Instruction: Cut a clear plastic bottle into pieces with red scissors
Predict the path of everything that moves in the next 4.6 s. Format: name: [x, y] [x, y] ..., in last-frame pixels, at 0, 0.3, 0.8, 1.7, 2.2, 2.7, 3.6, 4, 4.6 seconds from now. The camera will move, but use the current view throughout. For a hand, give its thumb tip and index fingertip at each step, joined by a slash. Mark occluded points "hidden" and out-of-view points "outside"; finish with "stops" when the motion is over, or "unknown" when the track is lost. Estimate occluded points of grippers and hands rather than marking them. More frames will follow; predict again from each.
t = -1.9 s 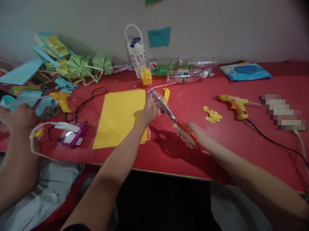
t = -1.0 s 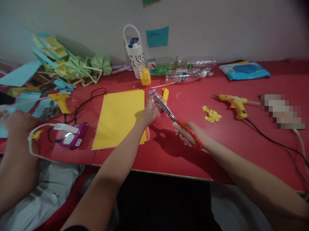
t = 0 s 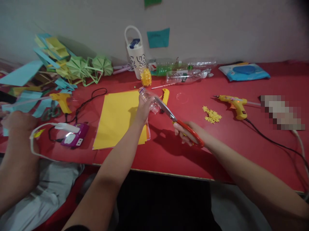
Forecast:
left hand: [154, 96]/[148, 94] [154, 101]/[150, 91] [153, 102]/[151, 96] [148, 93]/[144, 95] [148, 92]/[145, 95] [148, 92]/[143, 94] [151, 93]/[145, 91] stops
right hand: [170, 122]/[178, 134] [172, 118]/[179, 130] [171, 120]/[180, 131] [167, 132]/[183, 136] [167, 132]/[182, 136] [168, 133]/[180, 137] [167, 130]/[180, 136] [166, 129]/[179, 136] [164, 128]/[178, 137]

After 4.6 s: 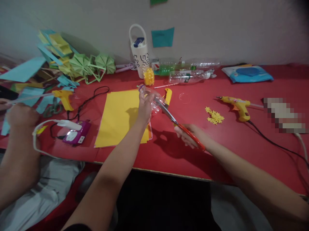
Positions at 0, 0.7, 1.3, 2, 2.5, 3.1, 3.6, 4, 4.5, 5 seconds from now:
clear plastic bottle top section: [151, 98] [152, 99] [155, 100] [157, 100] [157, 100] [158, 100] [158, 100] [160, 100] [159, 100] [151, 99]
left hand: [153, 93]/[149, 91] [154, 94]/[150, 93] [158, 93]/[152, 93] [160, 98]/[156, 93] unknown

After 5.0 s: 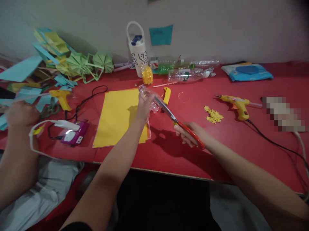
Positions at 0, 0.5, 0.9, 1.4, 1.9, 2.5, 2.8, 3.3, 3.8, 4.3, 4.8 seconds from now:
left hand: [154, 93]/[149, 92] [148, 92]/[151, 93] [151, 99]/[150, 94] [149, 94]/[145, 94] [151, 94]/[148, 93] [151, 93]/[146, 93] [152, 92]/[146, 94] [150, 92]/[145, 93] [153, 93]/[148, 92] stops
right hand: [169, 126]/[180, 135] [169, 123]/[181, 131] [169, 125]/[181, 132] [172, 128]/[187, 133] [172, 130]/[182, 136] [170, 131]/[181, 136] [170, 131]/[182, 136] [167, 130]/[181, 136] stops

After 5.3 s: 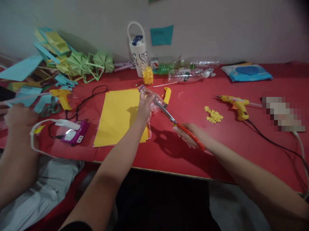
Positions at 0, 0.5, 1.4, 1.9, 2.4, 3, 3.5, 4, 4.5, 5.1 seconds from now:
clear plastic bottle top section: [150, 98] [152, 99] [151, 99] [154, 99] [154, 99] [156, 100] [157, 99] stops
left hand: [154, 94]/[149, 93] [157, 94]/[151, 93] [157, 94]/[150, 93] [161, 94]/[153, 94] [160, 94]/[153, 94] [163, 98]/[157, 95] [164, 101]/[158, 94] [162, 102]/[158, 89] stops
right hand: [168, 129]/[180, 136] [170, 126]/[181, 135] [167, 128]/[181, 135] [167, 126]/[181, 135] [167, 126]/[180, 135] [167, 124]/[180, 134] [172, 121]/[179, 134] [169, 122]/[181, 135] [171, 121]/[180, 133] [171, 121]/[182, 134]

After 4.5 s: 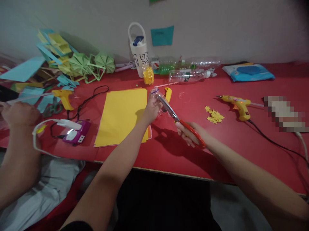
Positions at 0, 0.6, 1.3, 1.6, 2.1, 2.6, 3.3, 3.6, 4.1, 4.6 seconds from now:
clear plastic bottle top section: [158, 99] [159, 100] [158, 100] [149, 99] [156, 99] [156, 101] [145, 98] [147, 97] stops
left hand: [164, 102]/[158, 90] [164, 102]/[158, 89] [165, 100]/[158, 95] [154, 95]/[148, 95] [156, 102]/[156, 87] [154, 102]/[157, 89] [147, 93]/[145, 94] [150, 93]/[147, 93] [149, 93]/[147, 94] [152, 93]/[149, 94]
right hand: [172, 122]/[180, 134] [171, 121]/[183, 134] [174, 121]/[180, 134] [171, 126]/[180, 136] [170, 125]/[184, 131] [170, 126]/[183, 133] [171, 133]/[186, 135] [171, 133]/[185, 137] [171, 132]/[182, 138] [170, 133]/[181, 138]

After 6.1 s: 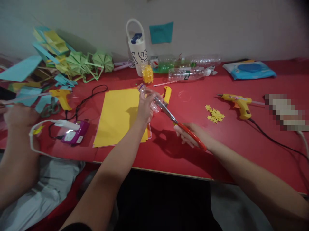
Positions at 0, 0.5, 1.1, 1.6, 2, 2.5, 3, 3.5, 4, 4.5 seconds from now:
clear plastic bottle top section: [150, 97] [149, 97] [152, 98] [152, 98] [155, 99] [154, 99] [157, 99] [155, 99] [160, 100] [159, 100]
left hand: [156, 92]/[150, 92] [155, 93]/[149, 93] [157, 94]/[151, 92] [159, 94]/[152, 93] [162, 94]/[155, 94] [162, 95]/[154, 92] [166, 99]/[158, 96] [165, 99]/[156, 93] [169, 102]/[159, 94] [168, 103]/[160, 96]

